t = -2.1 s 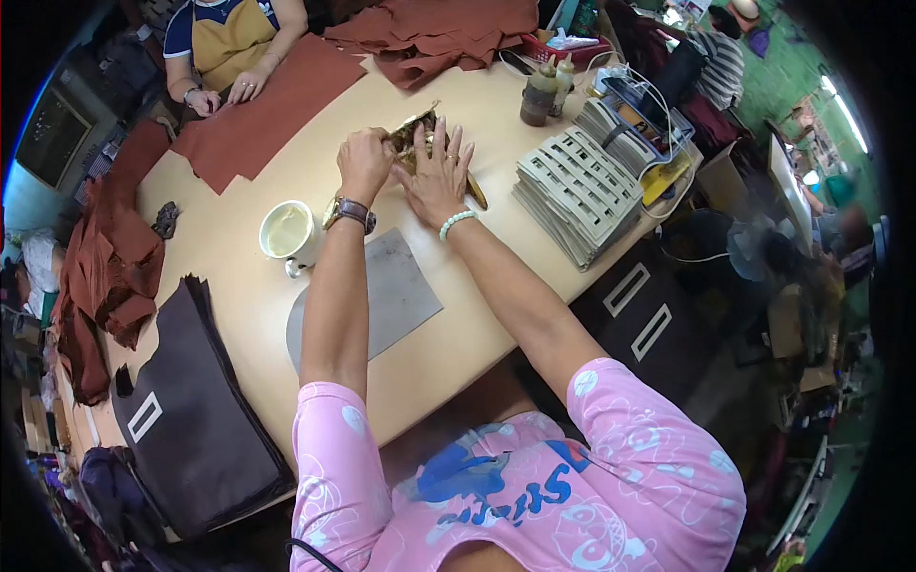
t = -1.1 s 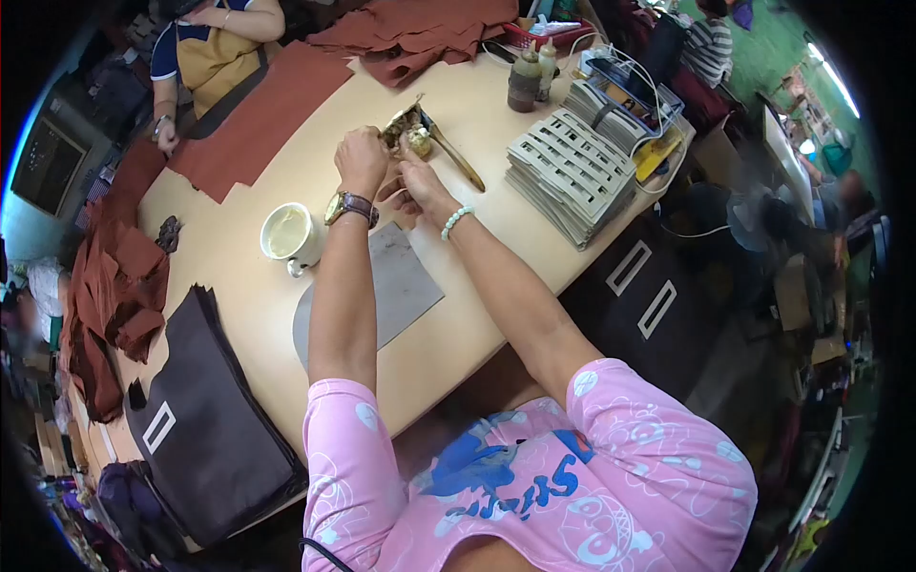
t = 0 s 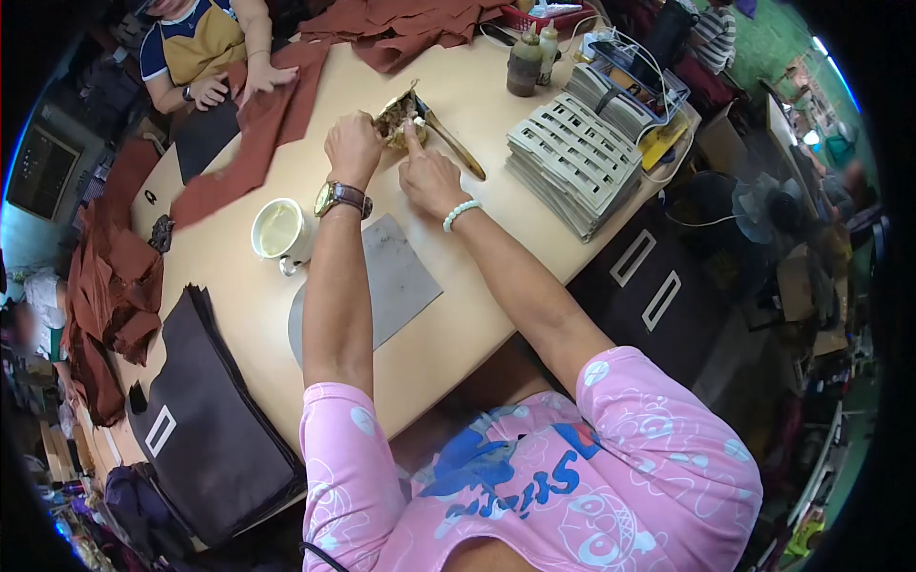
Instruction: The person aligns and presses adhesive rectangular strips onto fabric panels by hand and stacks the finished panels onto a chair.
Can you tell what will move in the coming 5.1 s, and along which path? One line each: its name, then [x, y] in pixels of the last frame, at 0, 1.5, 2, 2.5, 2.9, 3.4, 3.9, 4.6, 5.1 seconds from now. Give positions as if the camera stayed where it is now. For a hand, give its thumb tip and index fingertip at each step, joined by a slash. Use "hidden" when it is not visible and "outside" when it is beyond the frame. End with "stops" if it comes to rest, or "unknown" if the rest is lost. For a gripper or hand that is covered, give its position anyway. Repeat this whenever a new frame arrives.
dark fabric panel with white rectangular strip: [208, 429] [208, 429] [208, 429] [208, 429] [208, 429] [208, 429] [208, 434] [356, 387] [395, 337]
left hand: [372, 126]/[370, 129] [369, 131]/[372, 125] [369, 131]/[371, 127] [373, 128]/[372, 125] [363, 126]/[355, 133] [215, 391]/[213, 388] [231, 435]/[221, 419] [454, 406]/[426, 370] [359, 377]/[325, 356]
right hand: [408, 167]/[415, 127] [393, 158]/[393, 134] [407, 106]/[404, 101] [397, 122]/[368, 138] [442, 149]/[387, 174] [415, 316]/[418, 264] [391, 342]/[381, 304] [419, 257]/[408, 200] [454, 185]/[430, 138]

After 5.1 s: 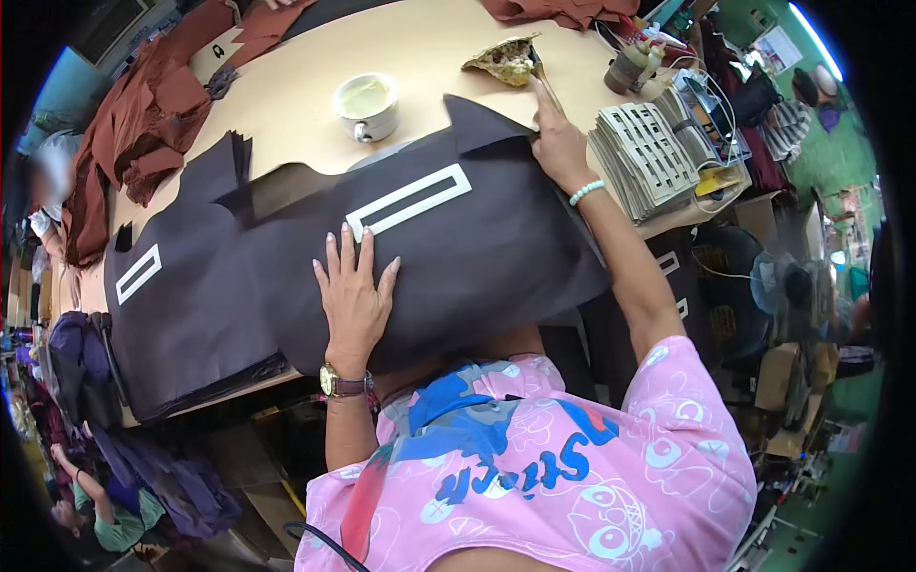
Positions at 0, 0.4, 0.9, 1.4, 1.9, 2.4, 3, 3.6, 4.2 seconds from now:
right hand: [543, 129]/[542, 80] [395, 123]/[396, 72] [353, 117]/[375, 90] [446, 144]/[418, 141] [485, 202]/[451, 174] [468, 202]/[467, 166] [442, 216]/[422, 179] [374, 247]/[351, 211] [497, 170]/[488, 136]

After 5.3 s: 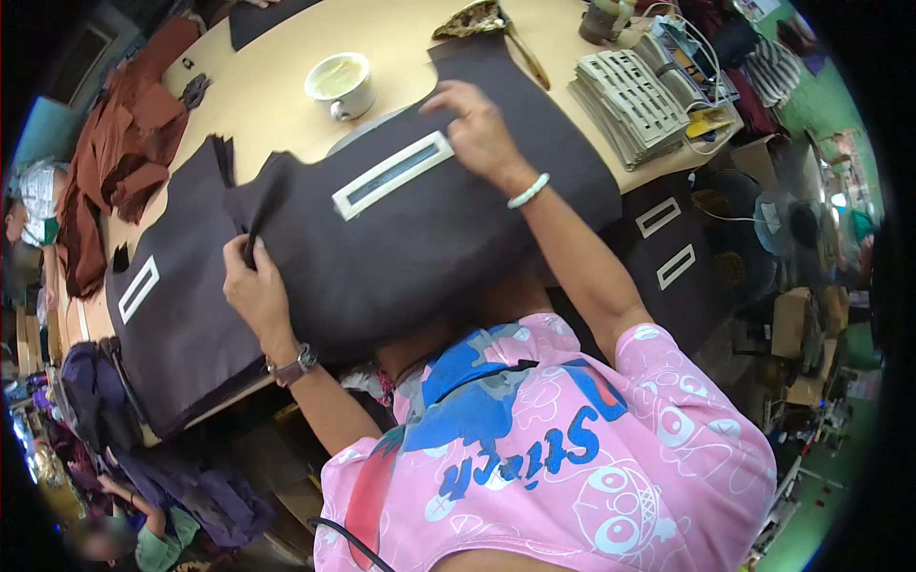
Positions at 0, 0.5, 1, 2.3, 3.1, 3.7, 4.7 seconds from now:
dark fabric panel with white rectangular strip: [415, 225] [432, 215] [431, 225] [687, 390] [661, 318] [696, 311] [696, 311]
dark fabric panel with white rectangular strip: [183, 315] [183, 315] [183, 315] [183, 315] [183, 315] [183, 315] [164, 325]
left hand: [257, 239]/[250, 238] [266, 232]/[259, 195] [246, 238]/[229, 200] [626, 369]/[635, 371] [624, 350]/[620, 302] [595, 307]/[594, 261] [239, 289]/[232, 273]
right hand: [460, 123]/[428, 109] [526, 84]/[529, 63] [499, 95]/[515, 73] [769, 346]/[788, 336] [719, 245]/[736, 232] [707, 219]/[733, 209] [268, 246]/[296, 163]

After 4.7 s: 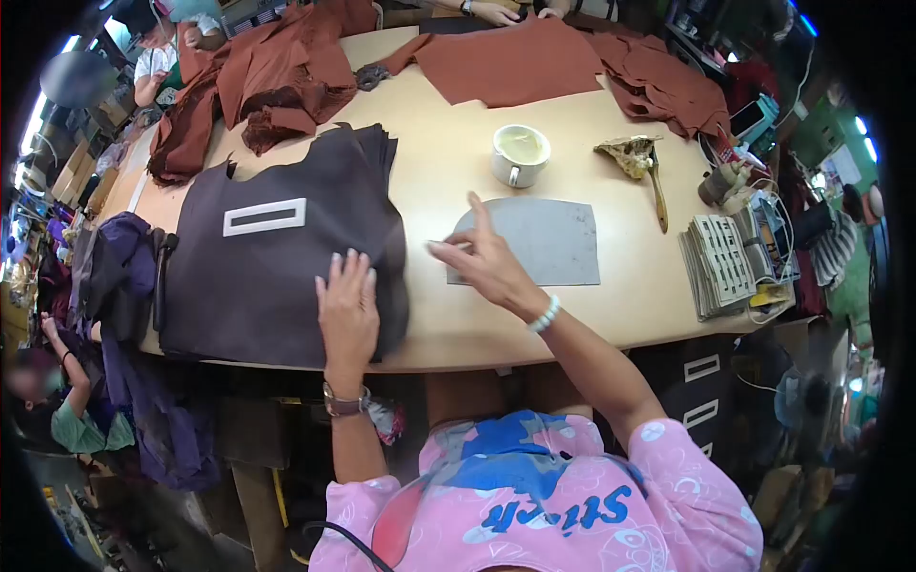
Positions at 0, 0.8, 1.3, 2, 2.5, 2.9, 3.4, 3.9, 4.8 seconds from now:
dark fabric panel with white rectangular strip: [279, 260] [489, 305] [530, 294] [528, 293] [530, 298] [528, 296] stops
left hand: [371, 275]/[365, 257] [501, 298]/[489, 263] [505, 289]/[485, 249] [504, 289]/[483, 251] [509, 290]/[483, 250] [508, 291]/[483, 250] [509, 291]/[484, 250] [473, 281]/[448, 240] [401, 277]/[381, 238]
right hand: [433, 256]/[475, 201] [613, 239]/[629, 198] [617, 198]/[629, 155] [557, 168]/[540, 160] [586, 253]/[565, 233] [587, 265]/[577, 235] [578, 257]/[582, 227] [569, 269]/[565, 231] [493, 270]/[477, 236]

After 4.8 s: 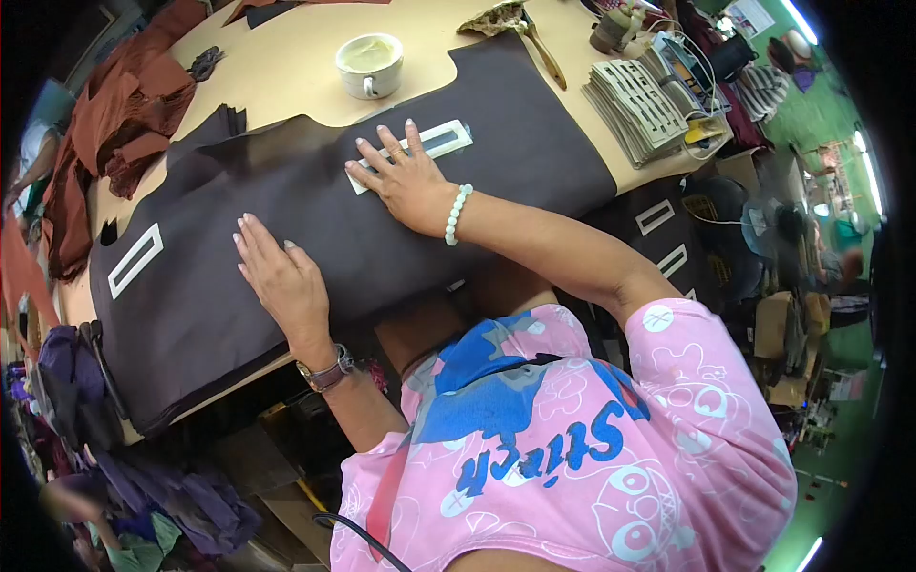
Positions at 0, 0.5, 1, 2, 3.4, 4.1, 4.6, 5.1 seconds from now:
dark fabric panel with white rectangular strip: [422, 204] [423, 202] [424, 210] [446, 203] [684, 321] [669, 244] [657, 238] [670, 234]
left hand: [284, 244]/[247, 216] [255, 261]/[218, 246] [275, 242]/[233, 240] [275, 213]/[229, 181] [648, 308]/[673, 287] [606, 260]/[608, 231] [590, 253]/[587, 216] [591, 261]/[588, 229]
right hand: [382, 192]/[351, 164] [400, 185]/[352, 184] [407, 185]/[369, 175] [537, 98]/[548, 76] [755, 332]/[775, 317] [718, 196]/[725, 182] [702, 192]/[718, 181] [711, 170]/[738, 169]

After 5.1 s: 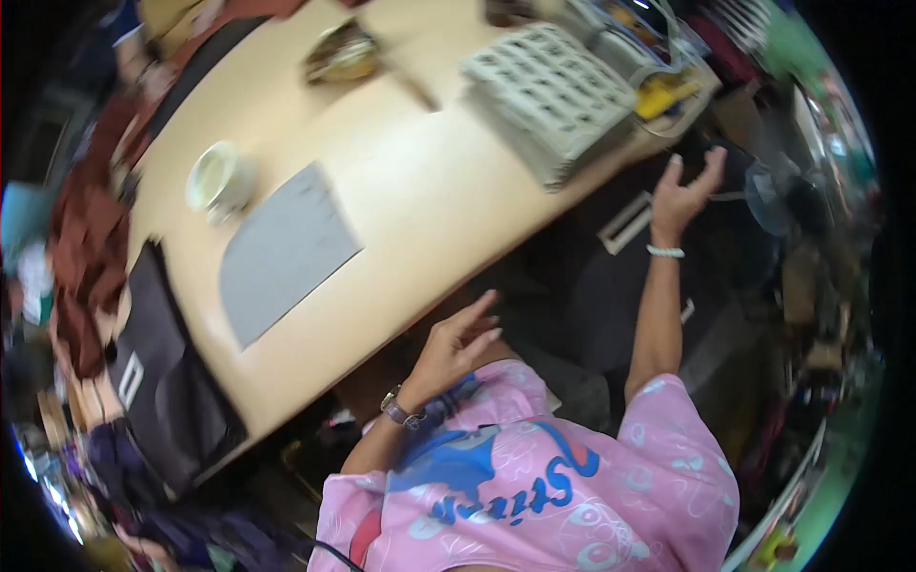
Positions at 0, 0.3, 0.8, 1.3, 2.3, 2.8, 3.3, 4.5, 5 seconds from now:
dark fabric panel with white rectangular strip: [169, 379] [169, 379] [164, 394] [173, 399] [322, 298] [320, 296] [323, 295] stops
left hand: [494, 334]/[491, 291] [265, 376]/[235, 347] [191, 401]/[179, 388] [214, 403]/[207, 391] [275, 334]/[237, 309] [277, 331]/[239, 311] [275, 331]/[237, 311] [247, 347]/[217, 331] [248, 349]/[222, 333]
right hand: [678, 156]/[719, 148] [461, 162]/[501, 107] [243, 352]/[198, 335] [172, 346]/[145, 293] [369, 145]/[345, 79] [317, 238]/[285, 218] [326, 242]/[293, 215] [274, 296]/[264, 265] [260, 318]/[234, 303]

